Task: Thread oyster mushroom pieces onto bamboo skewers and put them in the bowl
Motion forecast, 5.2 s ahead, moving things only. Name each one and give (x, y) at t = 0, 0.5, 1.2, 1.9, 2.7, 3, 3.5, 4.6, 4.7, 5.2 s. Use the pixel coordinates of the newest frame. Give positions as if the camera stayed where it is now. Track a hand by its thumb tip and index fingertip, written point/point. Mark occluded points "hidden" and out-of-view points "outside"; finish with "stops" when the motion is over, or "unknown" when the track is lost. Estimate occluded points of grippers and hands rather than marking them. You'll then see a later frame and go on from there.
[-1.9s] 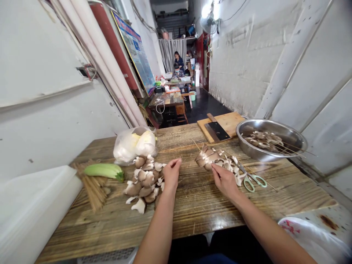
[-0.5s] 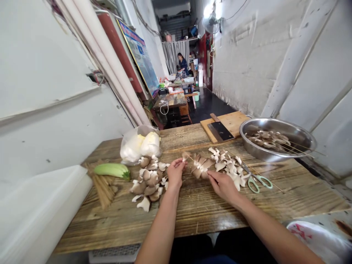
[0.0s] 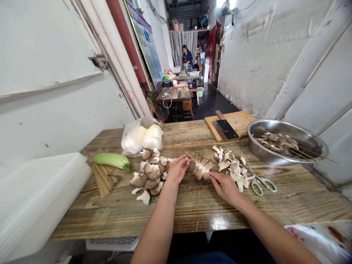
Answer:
bamboo skewer with oyster mushrooms: (202, 169) (202, 168) (202, 169) (201, 170) (201, 171) (201, 170) (201, 172) (225, 150) (241, 148) (241, 167)
small oyster mushroom piece: (186, 158) (190, 157) (184, 155) (180, 154) (180, 154) (181, 154) (184, 155) hidden hidden hidden
left hand: (188, 159)/(186, 157) (192, 162)/(191, 159) (187, 159)/(186, 158) (178, 153)/(178, 153) (179, 154)/(178, 154) (180, 154)/(179, 154) (183, 155)/(181, 155) (199, 162)/(197, 157) (203, 166)/(201, 163) (219, 169)/(219, 168)
right hand: (212, 178)/(206, 176) (212, 178)/(206, 176) (212, 178)/(206, 176) (212, 180)/(205, 178) (212, 180)/(206, 177) (212, 180)/(206, 178) (211, 180)/(205, 180) (232, 164)/(226, 161) (246, 164)/(241, 159) (250, 184)/(244, 177)

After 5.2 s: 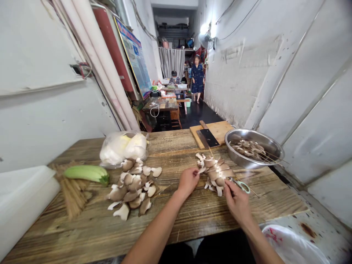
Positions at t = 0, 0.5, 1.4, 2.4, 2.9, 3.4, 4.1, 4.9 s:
bamboo skewer with oyster mushrooms: (219, 172) (181, 175) (183, 178) (182, 178) (182, 179) (180, 177) (183, 177) (184, 180)
brown oyster mushroom piece: (201, 170) (162, 158) (167, 160) (166, 159) (166, 160) (166, 159) (169, 171) (173, 172)
left hand: (201, 176)/(200, 174) (161, 163)/(160, 163) (163, 164)/(163, 164) (162, 163)/(162, 164) (163, 163)/(163, 164) (163, 163)/(162, 164) (168, 164)/(169, 165) (172, 167)/(172, 169)
right hand: (226, 187)/(222, 181) (190, 183)/(184, 180) (192, 186)/(187, 184) (192, 186)/(186, 185) (192, 186)/(189, 185) (192, 186)/(186, 180) (194, 182)/(190, 183) (190, 185)/(193, 194)

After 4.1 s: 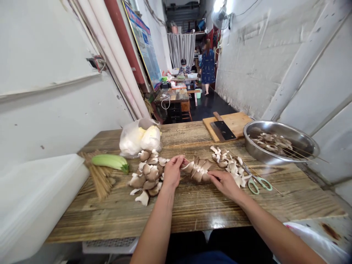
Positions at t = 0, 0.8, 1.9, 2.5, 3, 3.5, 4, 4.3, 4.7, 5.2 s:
bamboo skewer with oyster mushrooms: (199, 169) (200, 173) (197, 169) (191, 168) (195, 152) (189, 155) (191, 156) stops
left hand: (183, 156)/(185, 157) (188, 160)/(188, 161) (188, 159)/(189, 160) (182, 155)/(182, 158) (199, 159)/(198, 159) (193, 158)/(192, 159) (195, 161)/(195, 160) (192, 157)/(193, 159) stops
right hand: (210, 176)/(205, 176) (206, 178)/(209, 187) (201, 173)/(201, 177) (201, 178)/(202, 183) (199, 166)/(199, 172) (195, 171)/(194, 176) (196, 171)/(195, 178) (196, 170)/(194, 174) stops

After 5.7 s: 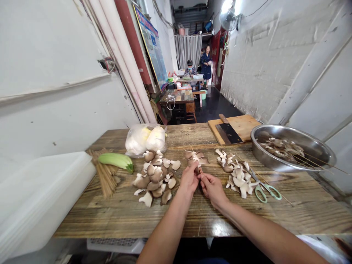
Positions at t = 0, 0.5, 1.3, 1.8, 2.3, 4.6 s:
bamboo skewer with oyster mushrooms: (196, 161) (196, 160) (197, 159) (199, 159) (208, 152) (193, 172)
brown-capped oyster mushroom piece: hidden hidden hidden hidden (193, 167) (180, 152)
left hand: (199, 162)/(197, 164) (196, 160)/(196, 161) (202, 165)/(198, 165) (195, 160)/(195, 161) (195, 167)/(191, 169) (179, 156)/(178, 157)
right hand: (200, 175)/(198, 178) (201, 175)/(198, 178) (203, 174)/(201, 176) (203, 172)/(201, 175) (214, 166)/(210, 167) (205, 185)/(203, 190)

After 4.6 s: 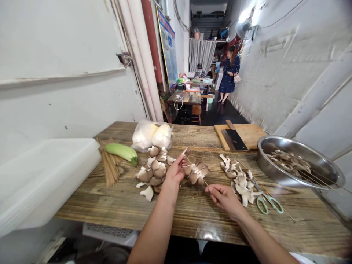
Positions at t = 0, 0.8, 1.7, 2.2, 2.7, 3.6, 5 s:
bamboo skewer with oyster mushrooms: (196, 173) (197, 173) (203, 166) (229, 156) (278, 186) (277, 197) (241, 191)
brown-capped oyster mushroom piece: (185, 152) (189, 154) (193, 162) (190, 155) (210, 175) stops
small pale oyster mushroom piece: hidden hidden hidden hidden hidden (241, 198) (201, 170)
left hand: (184, 155)/(183, 156) (187, 156)/(185, 158) (196, 164)/(195, 163) (187, 156)/(185, 158) (208, 168)/(207, 169) (237, 195)/(232, 193) (198, 168)/(196, 168)
right hand: (208, 187)/(205, 192) (208, 187)/(205, 192) (214, 182)/(209, 185) (233, 175)/(227, 174) (286, 220)/(275, 212) (285, 230)/(273, 222) (251, 220)/(244, 217)

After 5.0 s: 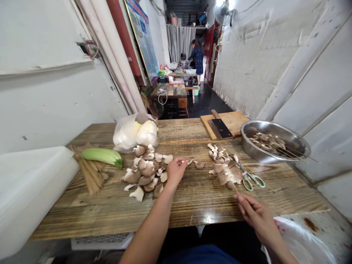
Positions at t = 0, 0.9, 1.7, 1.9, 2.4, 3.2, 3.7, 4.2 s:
bamboo skewer with oyster mushrooms: (228, 175) (231, 186) (214, 191) (213, 190) (214, 185) (216, 183) (217, 185) (219, 186)
brown-capped oyster mushroom piece: (199, 165) (199, 165) (203, 165) (202, 165) (198, 170) (203, 169) (206, 173) (211, 175)
left hand: (187, 160)/(186, 161) (196, 162)/(201, 165) (200, 169)/(200, 169) (200, 168)/(198, 167) (196, 172)/(195, 173) (199, 170)/(201, 166) (207, 177)/(213, 179) (211, 182)/(216, 184)
right hand: (238, 198)/(233, 197) (247, 210)/(239, 213) (229, 211)/(222, 217) (228, 211)/(221, 216) (229, 208)/(222, 211) stops

